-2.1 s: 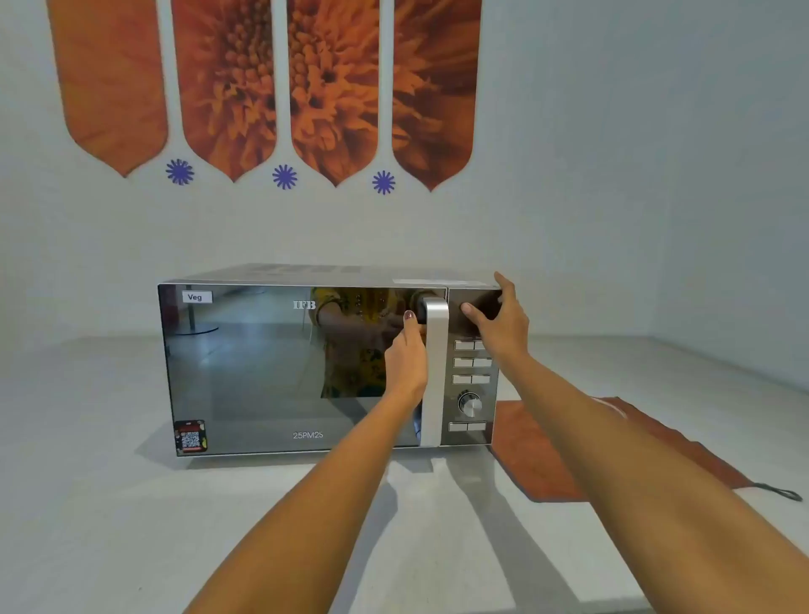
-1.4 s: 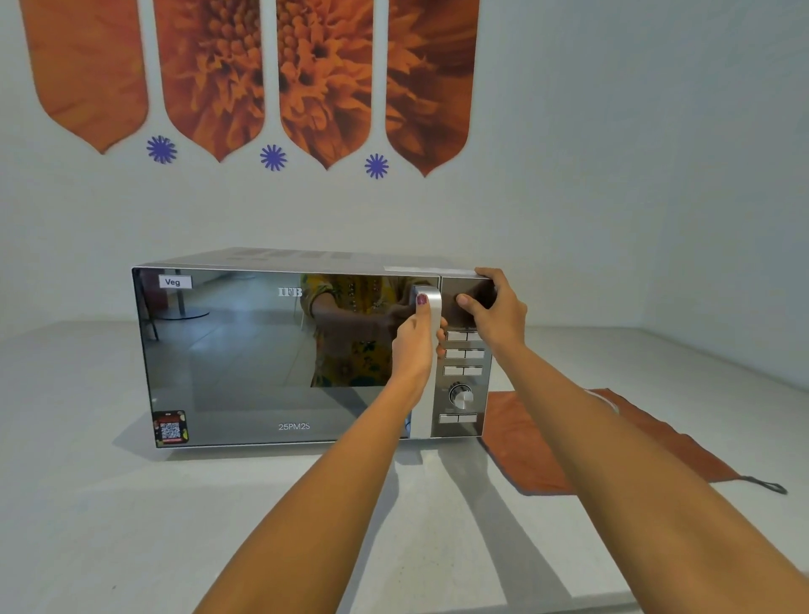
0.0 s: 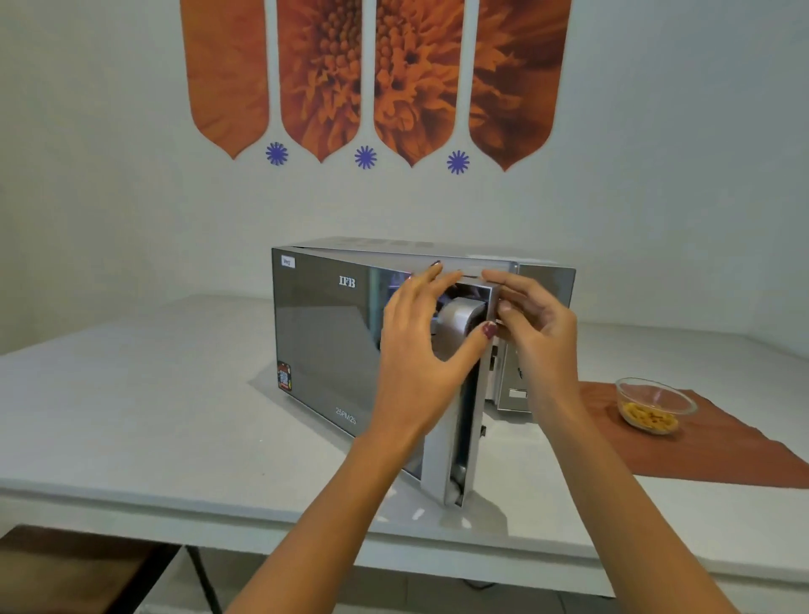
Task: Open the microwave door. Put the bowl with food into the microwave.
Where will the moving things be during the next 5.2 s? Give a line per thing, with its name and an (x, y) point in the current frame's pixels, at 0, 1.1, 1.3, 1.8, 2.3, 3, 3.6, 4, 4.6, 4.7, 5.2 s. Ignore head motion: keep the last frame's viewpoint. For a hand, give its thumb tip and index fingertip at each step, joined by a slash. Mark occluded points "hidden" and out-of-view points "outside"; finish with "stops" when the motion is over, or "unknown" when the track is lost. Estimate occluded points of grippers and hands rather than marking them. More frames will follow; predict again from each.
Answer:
mirrored microwave door: (360, 361) (224, 390) (213, 390) (210, 386) (193, 374) stops
glass bowl with yellow food: (654, 405) (654, 405) (654, 405) (654, 405) (654, 405) (654, 405) (653, 392) (652, 392) (642, 392) (635, 386) (552, 364)
left hand: (492, 324)/(465, 272) (74, 319)/(78, 254) (54, 336)/(80, 278) (59, 339)/(58, 274) (253, 318)/(268, 292) (553, 377)/(551, 347) (643, 419)/(622, 374) (648, 424)/(624, 377) (631, 419)/(616, 381) (621, 416)/(609, 377) (548, 404)/(538, 352)
right hand: (504, 307)/(487, 274) (139, 373)/(153, 266) (113, 371)/(131, 267) (102, 357)/(117, 267) (337, 322)/(325, 293) (652, 379)/(651, 351) (654, 422)/(671, 388) (652, 418)/(669, 405) (636, 421)/(662, 418) (629, 417)/(655, 412) (551, 407)/(577, 395)

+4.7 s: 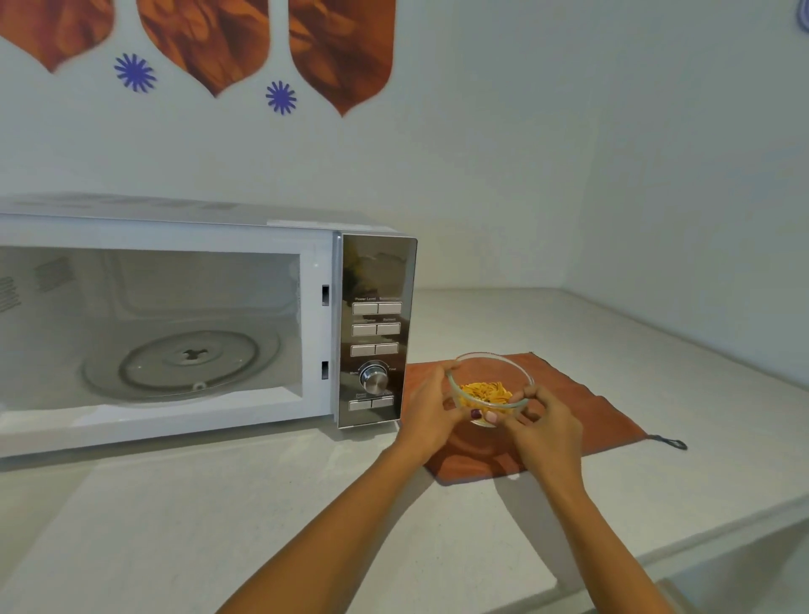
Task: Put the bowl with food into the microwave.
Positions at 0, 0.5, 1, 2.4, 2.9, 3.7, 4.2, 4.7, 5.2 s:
glass bowl with yellow food: (489, 387) (397, 391) (231, 378) (186, 331) (186, 335) (189, 332) stops
left hand: (475, 410)/(461, 365) (390, 432)/(371, 362) (223, 413)/(187, 339) (172, 342)/(143, 306) (173, 341)/(150, 311) (93, 302)/(142, 316) (96, 311)/(145, 317) (99, 312)/(147, 319) (106, 305)/(148, 318)
right hand: (483, 413)/(508, 402) (393, 436)/(424, 415) (230, 419)/(260, 391) (195, 342)/(209, 325) (196, 341)/(207, 327) (244, 296)/(234, 315) (248, 300)/(214, 313) (246, 298)/(229, 314) (243, 298)/(234, 313)

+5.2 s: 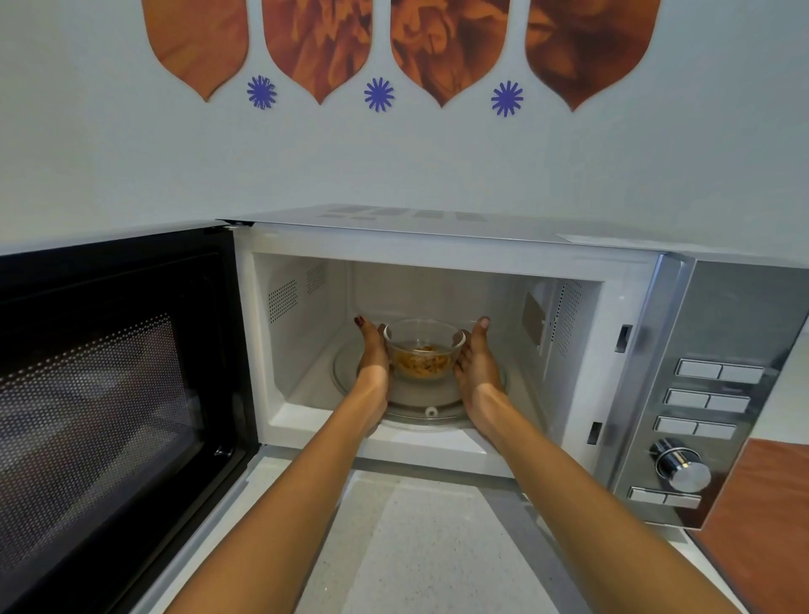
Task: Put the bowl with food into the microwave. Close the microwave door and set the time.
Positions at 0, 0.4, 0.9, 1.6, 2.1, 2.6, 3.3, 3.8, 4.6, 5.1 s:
mirrored microwave door: (114, 411) (114, 411) (114, 411) (114, 411) (114, 411) outside outside outside (403, 407) (406, 378)
glass bowl with yellow food: (422, 349) (423, 348) (418, 367) (418, 367) (418, 367) (418, 367) (418, 367) hidden hidden hidden
left hand: (360, 313)/(382, 326) (363, 312)/(380, 331) (376, 304)/(385, 299) (284, 355)/(327, 299) unknown
right hand: (479, 319)/(457, 331) (478, 316)/(462, 332) (478, 316)/(449, 336) (448, 344)/(406, 325) unknown

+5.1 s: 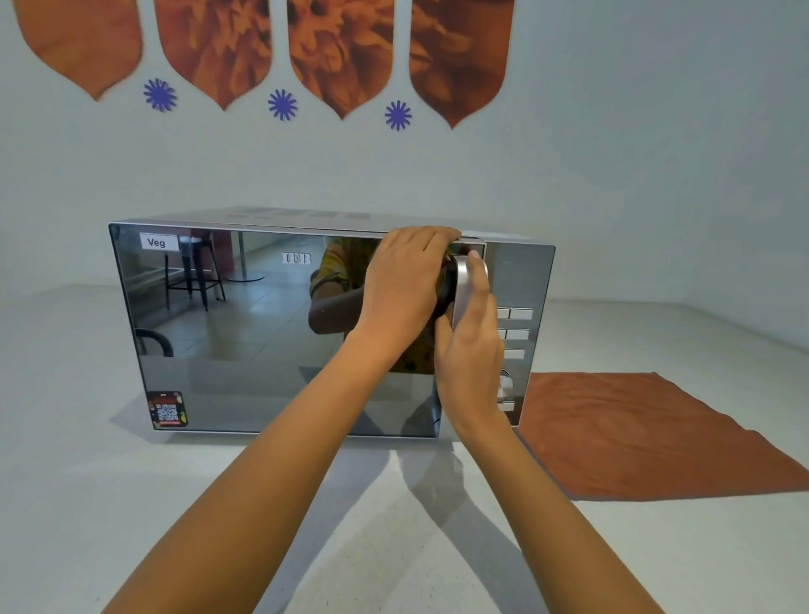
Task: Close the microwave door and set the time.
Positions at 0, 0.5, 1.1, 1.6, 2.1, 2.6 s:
left hand: (448, 256)/(449, 228) (442, 252)/(439, 226) (432, 250)/(440, 228) (433, 244)/(439, 226) stops

